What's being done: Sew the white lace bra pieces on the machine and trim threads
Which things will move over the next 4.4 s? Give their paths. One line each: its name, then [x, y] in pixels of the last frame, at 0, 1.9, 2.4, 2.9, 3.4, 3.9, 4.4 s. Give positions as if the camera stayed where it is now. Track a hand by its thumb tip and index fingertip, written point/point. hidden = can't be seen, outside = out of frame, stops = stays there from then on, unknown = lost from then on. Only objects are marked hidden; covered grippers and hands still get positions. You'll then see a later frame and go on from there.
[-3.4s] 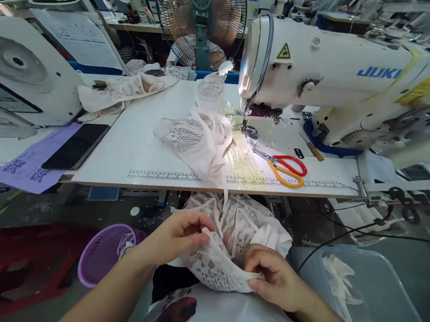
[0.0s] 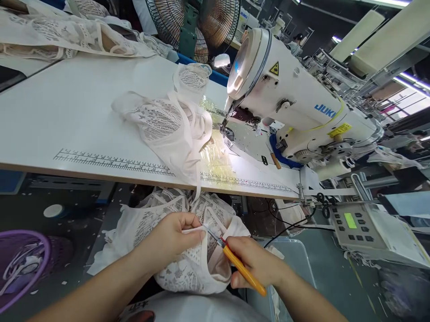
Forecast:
red and orange scissors: [231, 256] [249, 239] [264, 235] [246, 240] [245, 237] [249, 229] [258, 237]
white lace bra piece: [196, 267] [159, 242] [167, 245] [163, 255] [176, 253] [185, 250] [194, 246]
right hand: [231, 289]/[236, 262] [230, 240]/[236, 241] [240, 245]/[241, 244] [226, 247]/[231, 247] [228, 243]/[232, 246] [228, 239]/[231, 238] [233, 244]/[237, 241]

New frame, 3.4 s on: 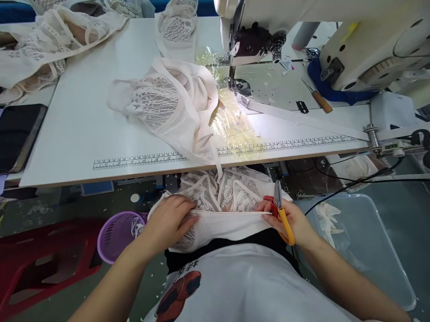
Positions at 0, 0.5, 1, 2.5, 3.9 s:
red and orange scissors: [280, 212] [277, 204] [282, 211] [272, 215] [283, 207]
white lace bra piece: [212, 228] [218, 225] [225, 222] [218, 207] [219, 214]
left hand: [196, 217]/[196, 211] [196, 223]/[195, 226] [207, 217]/[203, 212] [249, 202]/[251, 209] [249, 203]/[249, 208]
right hand: [262, 215]/[268, 216] [262, 211]/[265, 208] [268, 217]/[272, 211] [269, 236]/[272, 211] [270, 225]/[279, 209]

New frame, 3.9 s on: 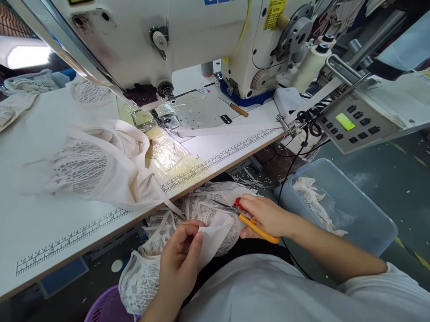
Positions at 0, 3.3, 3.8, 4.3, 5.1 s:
red and orange scissors: [243, 216] [119, 186] [144, 210] [198, 250] [204, 225]
white lace bra piece: [168, 264] [181, 282] stops
white lace bra piece: [101, 165] [42, 313] outside [160, 305] [188, 287]
white lace bra piece: [91, 93] [91, 93] [90, 145] [116, 169] [116, 169]
right hand: [235, 241]/[242, 219] [114, 208]/[123, 198] [143, 236]/[145, 228] [194, 274]/[191, 265] [205, 249]/[223, 233]

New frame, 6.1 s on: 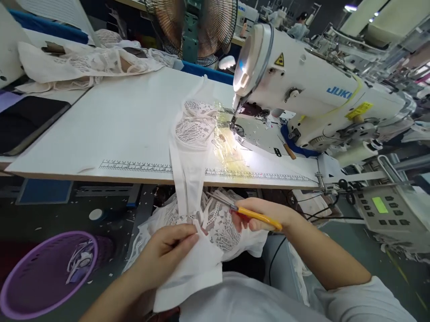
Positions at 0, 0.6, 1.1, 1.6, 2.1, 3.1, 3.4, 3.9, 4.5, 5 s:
red and orange scissors: [242, 210] [259, 240] [253, 222] [245, 225] [267, 242] [269, 237] [275, 237] [269, 231] [267, 223] [264, 229]
white lace bra piece: [205, 261] [228, 257] [236, 255] [235, 250] [229, 246] [220, 268] [220, 268] [219, 269] [222, 240] [218, 249]
right hand: [246, 231]/[243, 230] [248, 252]/[260, 248] [246, 238]/[257, 231] [241, 238]/[248, 232] [261, 271]/[260, 246] [270, 259]/[277, 241] [274, 257]/[284, 240] [268, 245]/[285, 233] [254, 245]/[256, 229] [245, 236]/[250, 235]

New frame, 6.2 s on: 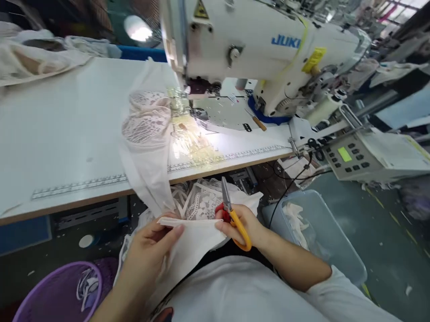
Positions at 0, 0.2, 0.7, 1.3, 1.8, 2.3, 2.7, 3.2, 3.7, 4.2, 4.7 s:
red and orange scissors: [231, 214] [231, 210] [230, 215] [233, 209] [231, 199] [239, 217] [241, 227] [242, 228] [246, 217] [232, 221] [236, 223]
white lace bra piece: [188, 246] [195, 239] [194, 243] [199, 241] [202, 239] [201, 239] [199, 239] [198, 239] [197, 236] [188, 242] [186, 242]
left hand: [186, 224]/[184, 228] [183, 221]/[174, 202] [207, 217]/[205, 223] [216, 212]/[207, 212] [218, 215]/[217, 218] [216, 214]/[210, 228] [211, 212]/[205, 225] [211, 212]/[204, 225] [212, 212]/[208, 222] [209, 215]/[205, 215] [205, 212]/[202, 210]
right hand: [214, 229]/[221, 226] [219, 227]/[223, 225] [216, 230]/[220, 219] [217, 229]/[220, 220] [216, 213]/[224, 207] [237, 239]/[242, 229] [236, 249]/[250, 232] [232, 250]/[250, 234] [235, 232]/[251, 225] [223, 247]/[235, 221] [227, 248]/[239, 225]

